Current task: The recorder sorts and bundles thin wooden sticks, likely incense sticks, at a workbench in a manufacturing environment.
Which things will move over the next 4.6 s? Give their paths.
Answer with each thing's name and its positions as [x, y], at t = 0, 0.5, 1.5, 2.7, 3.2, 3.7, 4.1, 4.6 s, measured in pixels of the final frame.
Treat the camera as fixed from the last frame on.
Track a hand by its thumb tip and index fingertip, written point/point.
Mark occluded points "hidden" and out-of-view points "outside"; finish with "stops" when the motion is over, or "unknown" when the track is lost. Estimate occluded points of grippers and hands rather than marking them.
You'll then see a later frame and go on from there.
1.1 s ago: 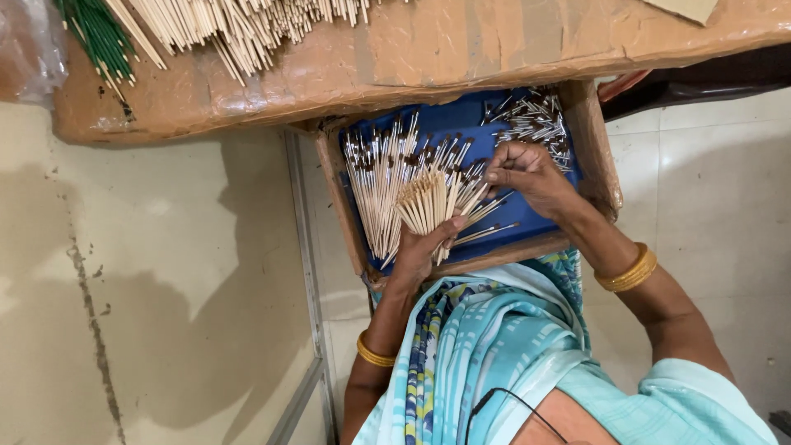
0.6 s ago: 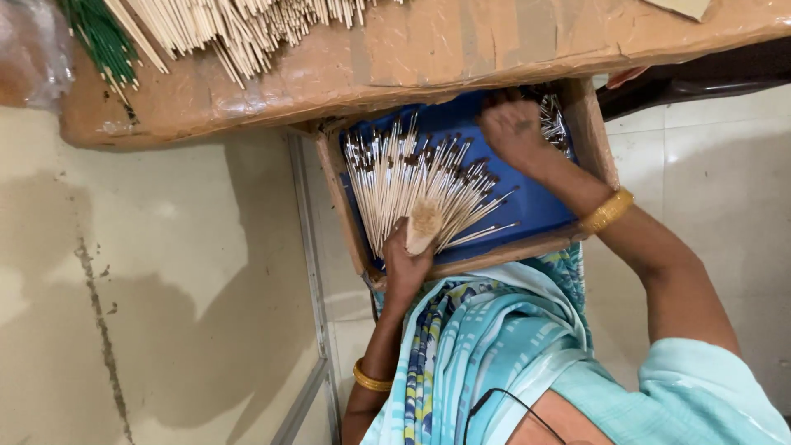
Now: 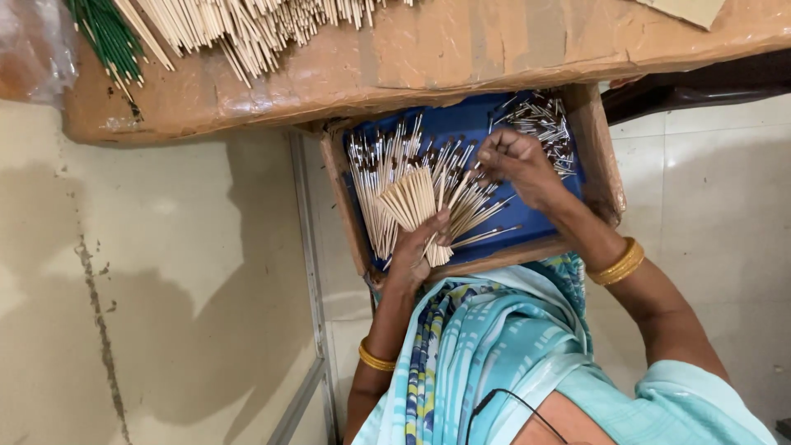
bundle of thin wooden sticks: [417, 211] [454, 229] [420, 213] [405, 216] [422, 212] [427, 211] [438, 228] [456, 216]
left hand: [444, 216]/[443, 214] [457, 233]/[451, 219] [448, 220]/[449, 212] [430, 222]/[422, 209] [452, 218]/[453, 208] [455, 220]/[449, 209] [438, 235]/[435, 221] [463, 231]/[457, 212]
right hand: [484, 154]/[485, 156] [478, 176]/[480, 180] [487, 160]/[485, 163] [485, 133]/[490, 126] [497, 152]/[495, 158] [488, 162]/[490, 165] [517, 148]/[515, 145] [502, 135]/[505, 132]

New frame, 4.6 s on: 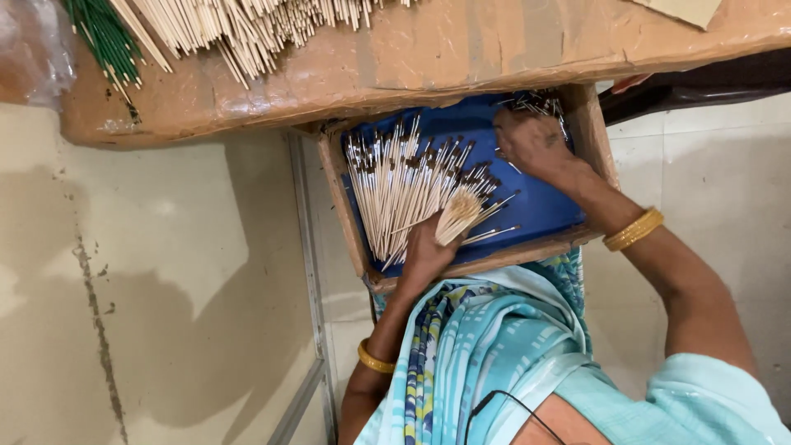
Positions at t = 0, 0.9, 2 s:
bundle of thin wooden sticks: [456, 216] [425, 216] [406, 223]
left hand: [463, 230]/[457, 212] [453, 225]/[455, 215] [431, 232]/[427, 227]
right hand: [501, 134]/[505, 130] [494, 167]/[490, 173] [508, 161]/[500, 150]

